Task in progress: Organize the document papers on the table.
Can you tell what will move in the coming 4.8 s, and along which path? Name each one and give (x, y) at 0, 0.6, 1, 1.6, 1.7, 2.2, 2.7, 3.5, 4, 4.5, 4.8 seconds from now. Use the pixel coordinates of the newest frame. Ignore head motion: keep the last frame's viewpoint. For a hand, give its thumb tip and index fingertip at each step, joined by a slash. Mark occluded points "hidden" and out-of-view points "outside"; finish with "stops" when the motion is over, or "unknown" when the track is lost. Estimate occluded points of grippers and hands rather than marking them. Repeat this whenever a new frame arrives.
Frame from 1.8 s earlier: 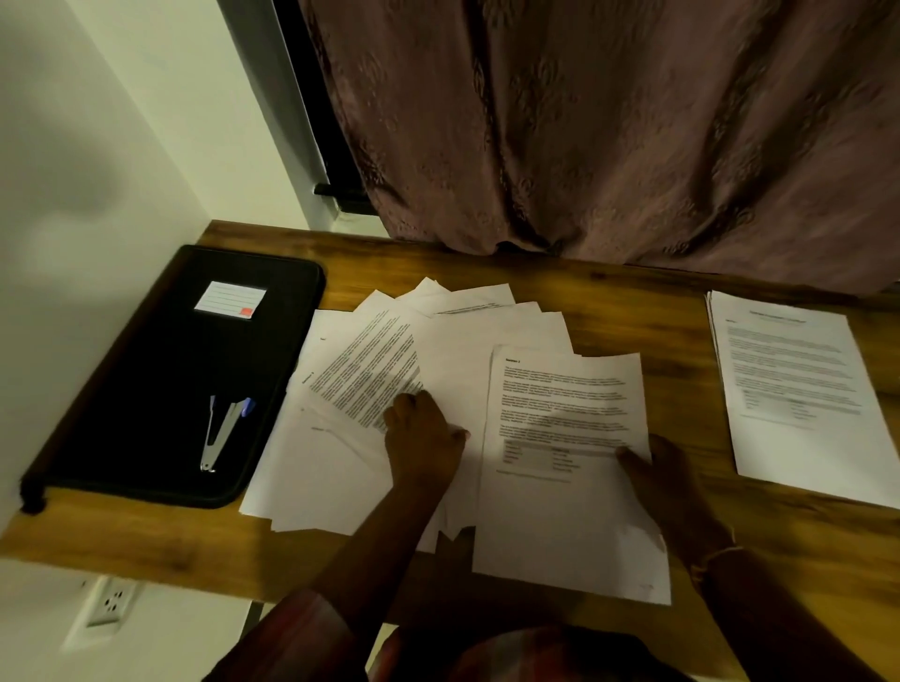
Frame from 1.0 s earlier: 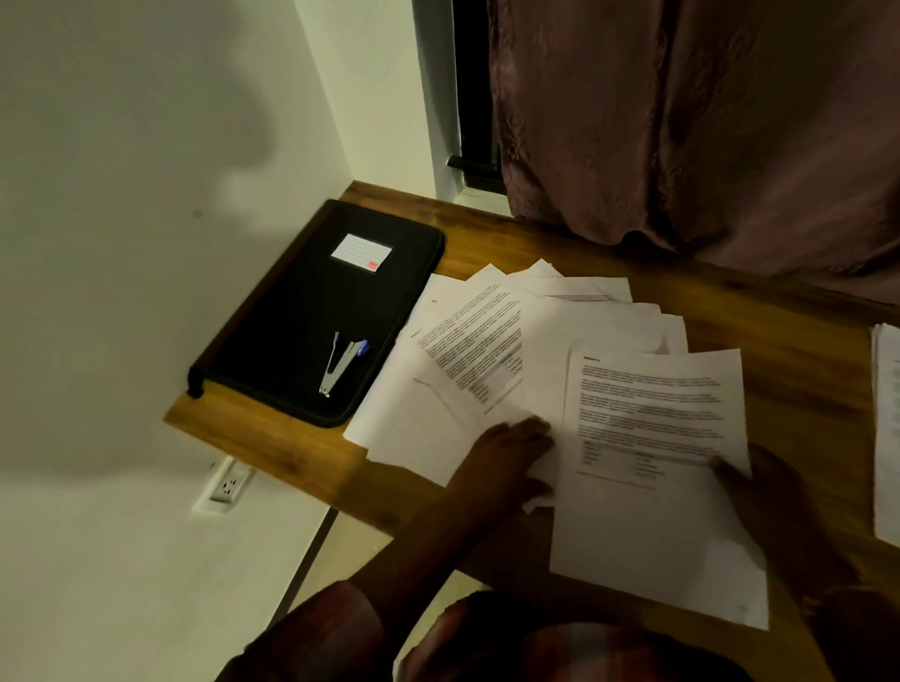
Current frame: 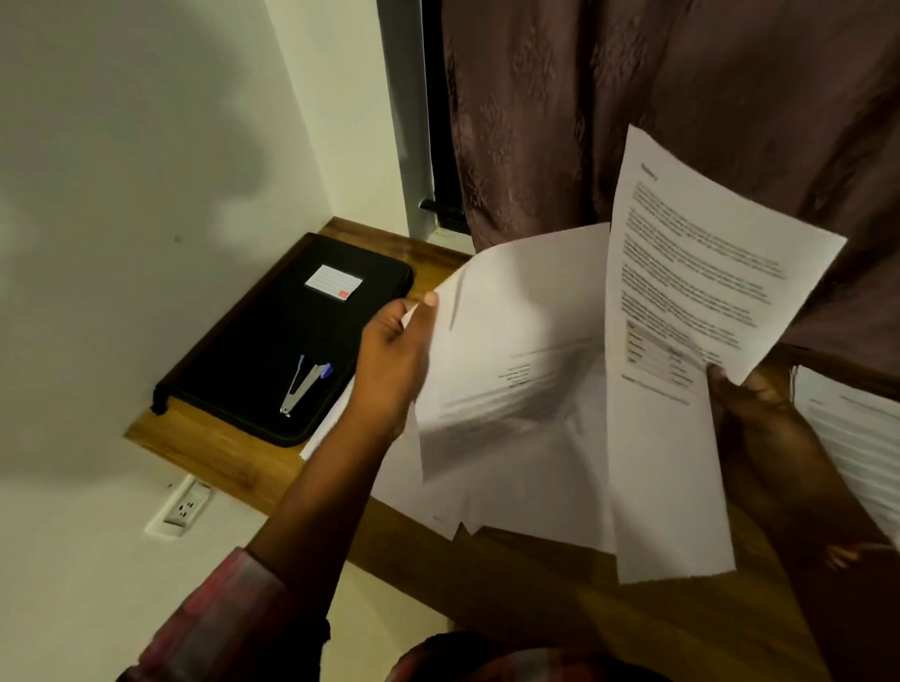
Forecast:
stack of printed sheets: (682, 352) (588, 414) (586, 446) (568, 490) (562, 497) (576, 501) (555, 487) (531, 469) (517, 457) (507, 437) (534, 416)
printed sheet: (513, 345) (461, 432) (446, 389) (441, 384) (439, 392) (443, 417) (464, 411) (465, 405) (458, 405) hidden hidden
left hand: (429, 300)/(439, 330) (382, 375)/(397, 391) (388, 429)/(401, 428) (385, 422)/(378, 419) (403, 454)/(397, 453) (434, 505)/(424, 547) (473, 428)/(443, 373) (476, 434)/(447, 371) (469, 424)/(448, 369) (466, 392)/(480, 377) (458, 388)/(478, 371)
right hand: (709, 374)/(691, 344) (627, 429)/(616, 411) (628, 462)/(624, 450) (624, 495)/(617, 482) (625, 497)/(617, 485) (636, 495)/(628, 483) (607, 494)/(599, 478) (576, 495)/(584, 483) (550, 498)/(571, 483) (556, 476)/(567, 485) (584, 446)/(584, 438)

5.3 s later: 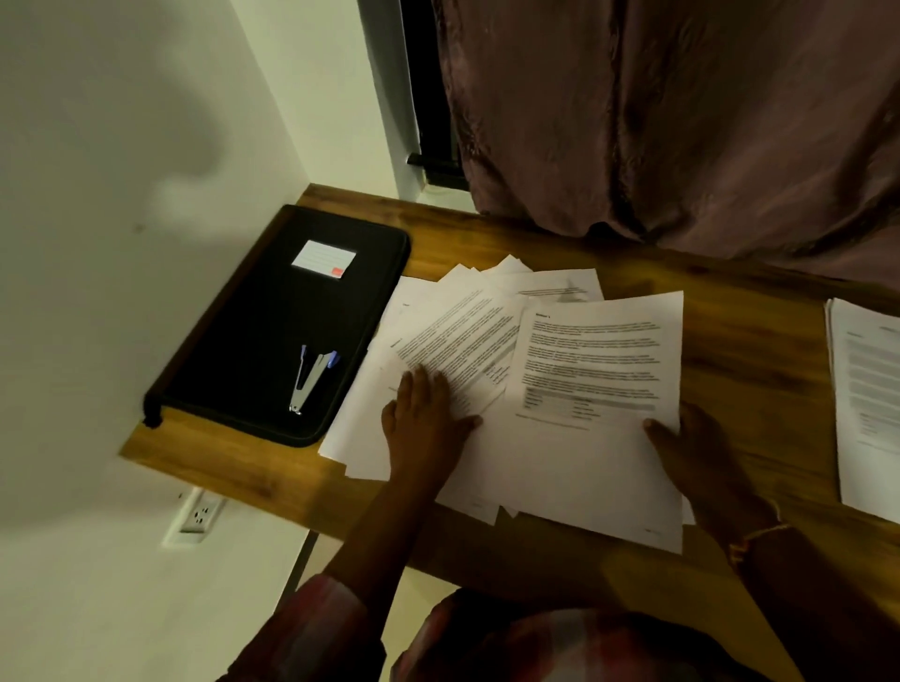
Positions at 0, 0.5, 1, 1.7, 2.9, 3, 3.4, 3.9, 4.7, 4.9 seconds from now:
stack of printed sheets: (593, 415) (589, 421) (569, 428) (549, 404) (585, 429) (582, 422) (580, 417) (580, 412) (529, 265) (525, 269)
printed sheet: (464, 366) (478, 418) (467, 419) (459, 406) hidden hidden hidden hidden hidden hidden
left hand: (477, 415)/(437, 368) (470, 426)/(453, 364) (474, 409)/(436, 366) (452, 370)/(455, 371) (461, 418)/(442, 382) (459, 417)/(453, 387) (478, 414)/(459, 384) (512, 381)/(503, 377) (437, 236)/(436, 204) (450, 240)/(452, 210)
right hand: (648, 414)/(642, 401) (643, 414)/(640, 397) (623, 426)/(624, 412) (612, 401)/(614, 389) (644, 424)/(638, 408) (642, 418)/(637, 401) (641, 413)/(636, 392) (641, 415)/(635, 395) (601, 286)/(594, 261) (603, 290)/(588, 260)

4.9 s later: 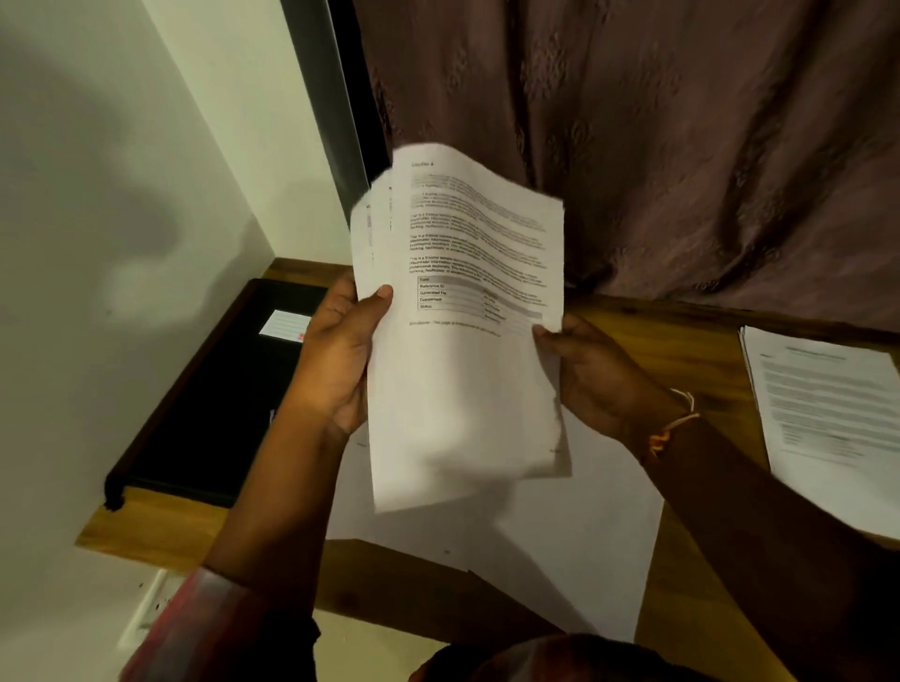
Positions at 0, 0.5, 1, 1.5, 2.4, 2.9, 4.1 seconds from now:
stack of printed sheets: (467, 323) (536, 413) (652, 409) (625, 415) (640, 386) (658, 394) (573, 377)
printed sheet: hidden hidden (563, 519) (560, 495) (530, 428) (537, 435) (394, 417)
left hand: (397, 304)/(399, 279) (441, 342)/(473, 345) (545, 466)/(543, 428) (564, 603)/(572, 555) (546, 571)/(548, 504) (547, 558)/(547, 539) (316, 473)/(346, 460)
right hand: (537, 335)/(522, 311) (588, 409)/(586, 365) (679, 447)/(666, 420) (650, 439)/(638, 416) (664, 409)/(612, 394) (681, 415)/(630, 403) (588, 411)/(557, 384)

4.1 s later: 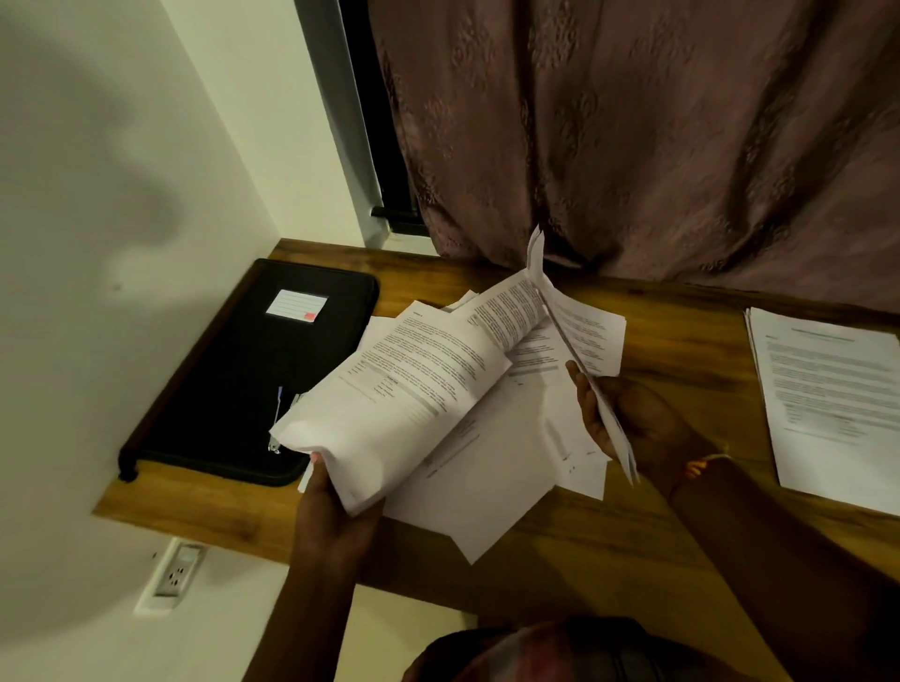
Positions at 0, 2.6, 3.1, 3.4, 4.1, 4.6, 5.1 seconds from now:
stack of printed sheets: (579, 352) (787, 304) (777, 273) (648, 359) (652, 432) (870, 461) outside
printed sheet: (401, 394) (636, 187) (615, 162) (489, 341) (483, 454) (473, 458) (473, 458)
left hand: (325, 447)/(353, 435) (557, 100)/(566, 104) (526, 92)/(542, 101) (461, 271)/(466, 282) (541, 351)/(529, 351) (791, 426)/(763, 397) (876, 521)/(860, 484)
right hand: (595, 383)/(563, 361) (763, 355)/(750, 337) (763, 321)/(766, 279) (715, 371)/(713, 333) (718, 453)/(704, 423) outside outside

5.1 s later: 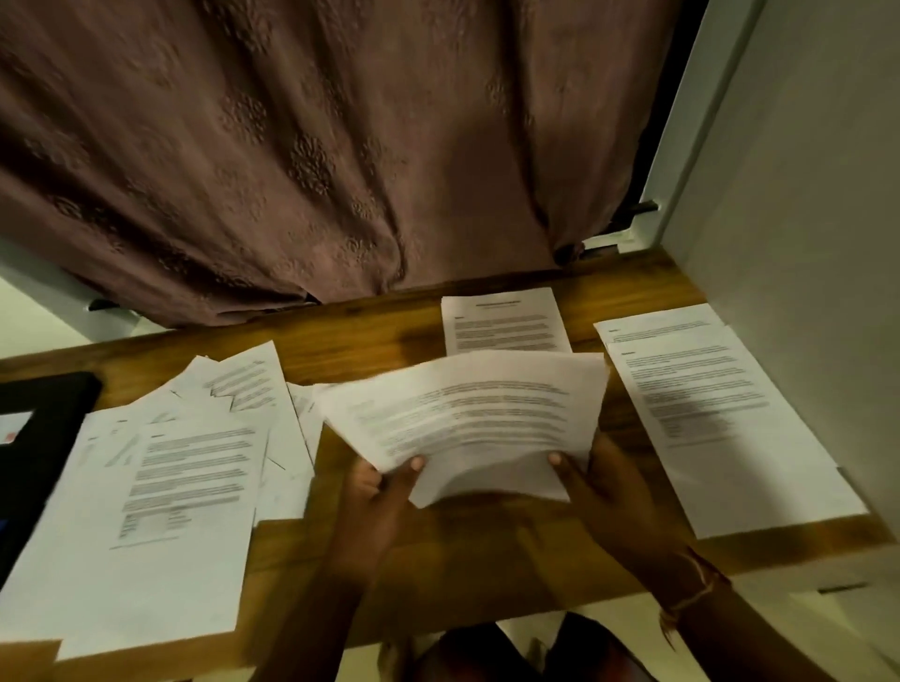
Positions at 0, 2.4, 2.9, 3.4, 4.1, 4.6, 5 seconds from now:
stack of printed sheets: (478, 422) (499, 426) (512, 402) (514, 402) (506, 396) stops
printed sheet: (728, 425) (728, 425) (728, 425) (728, 425) (704, 437) (692, 439) (696, 441)
left hand: (425, 464)/(416, 437) (467, 445)/(457, 426) (470, 441)/(457, 420) (463, 444)/(451, 419) (686, 429)/(666, 410) (662, 414)/(668, 408) (658, 410)/(660, 410)
right hand: (551, 462)/(548, 425) (588, 438)/(583, 431) (581, 428)/(581, 428) (572, 430)/(589, 426) (713, 433)/(733, 414) stops

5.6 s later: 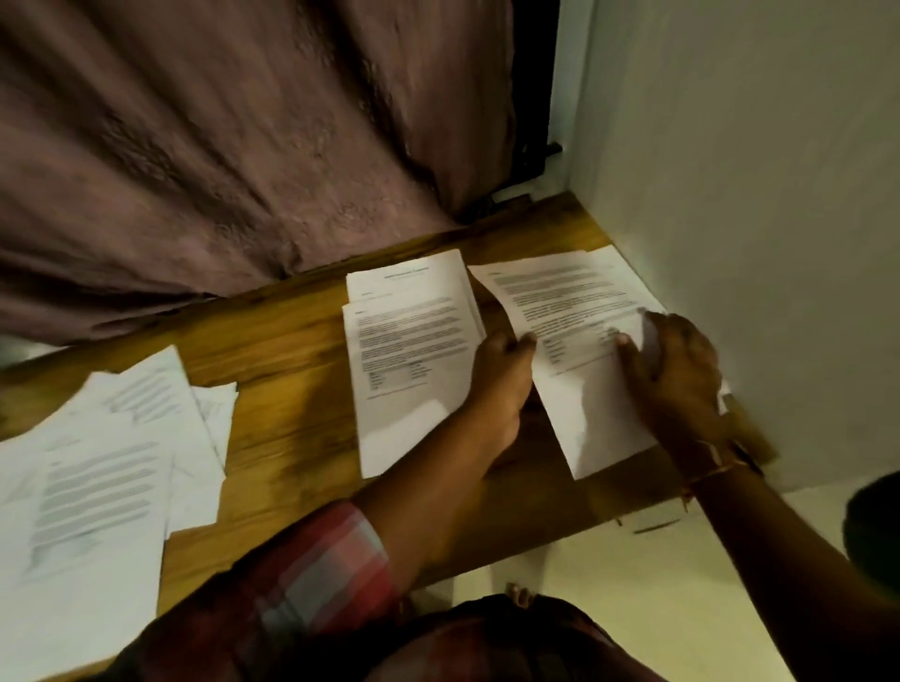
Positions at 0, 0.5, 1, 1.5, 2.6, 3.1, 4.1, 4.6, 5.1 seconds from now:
printed sheet: (77, 555) (77, 555) (77, 555) (106, 520) (120, 521) (108, 538) (160, 497) (338, 452) (395, 459)
printed sheet: (591, 352) (299, 439) (106, 529) (141, 540) (151, 532) (148, 538) (183, 516) (405, 477) (495, 464)
left hand: (526, 336)/(534, 330) (244, 421)/(261, 403) (33, 520)/(51, 499) (47, 549)/(40, 527) (45, 548)/(34, 532) (3, 546)/(23, 530) (100, 483)/(119, 465) (326, 438)/(336, 419) (404, 435)/(405, 419)
right hand: (621, 335)/(647, 314) (376, 387)/(376, 401) (145, 491)/(151, 488) (172, 514)/(175, 502) (180, 512)/(187, 503) (179, 512)/(183, 503) (247, 482)/(258, 468) (476, 466)/(475, 455) (557, 450)/(553, 440)

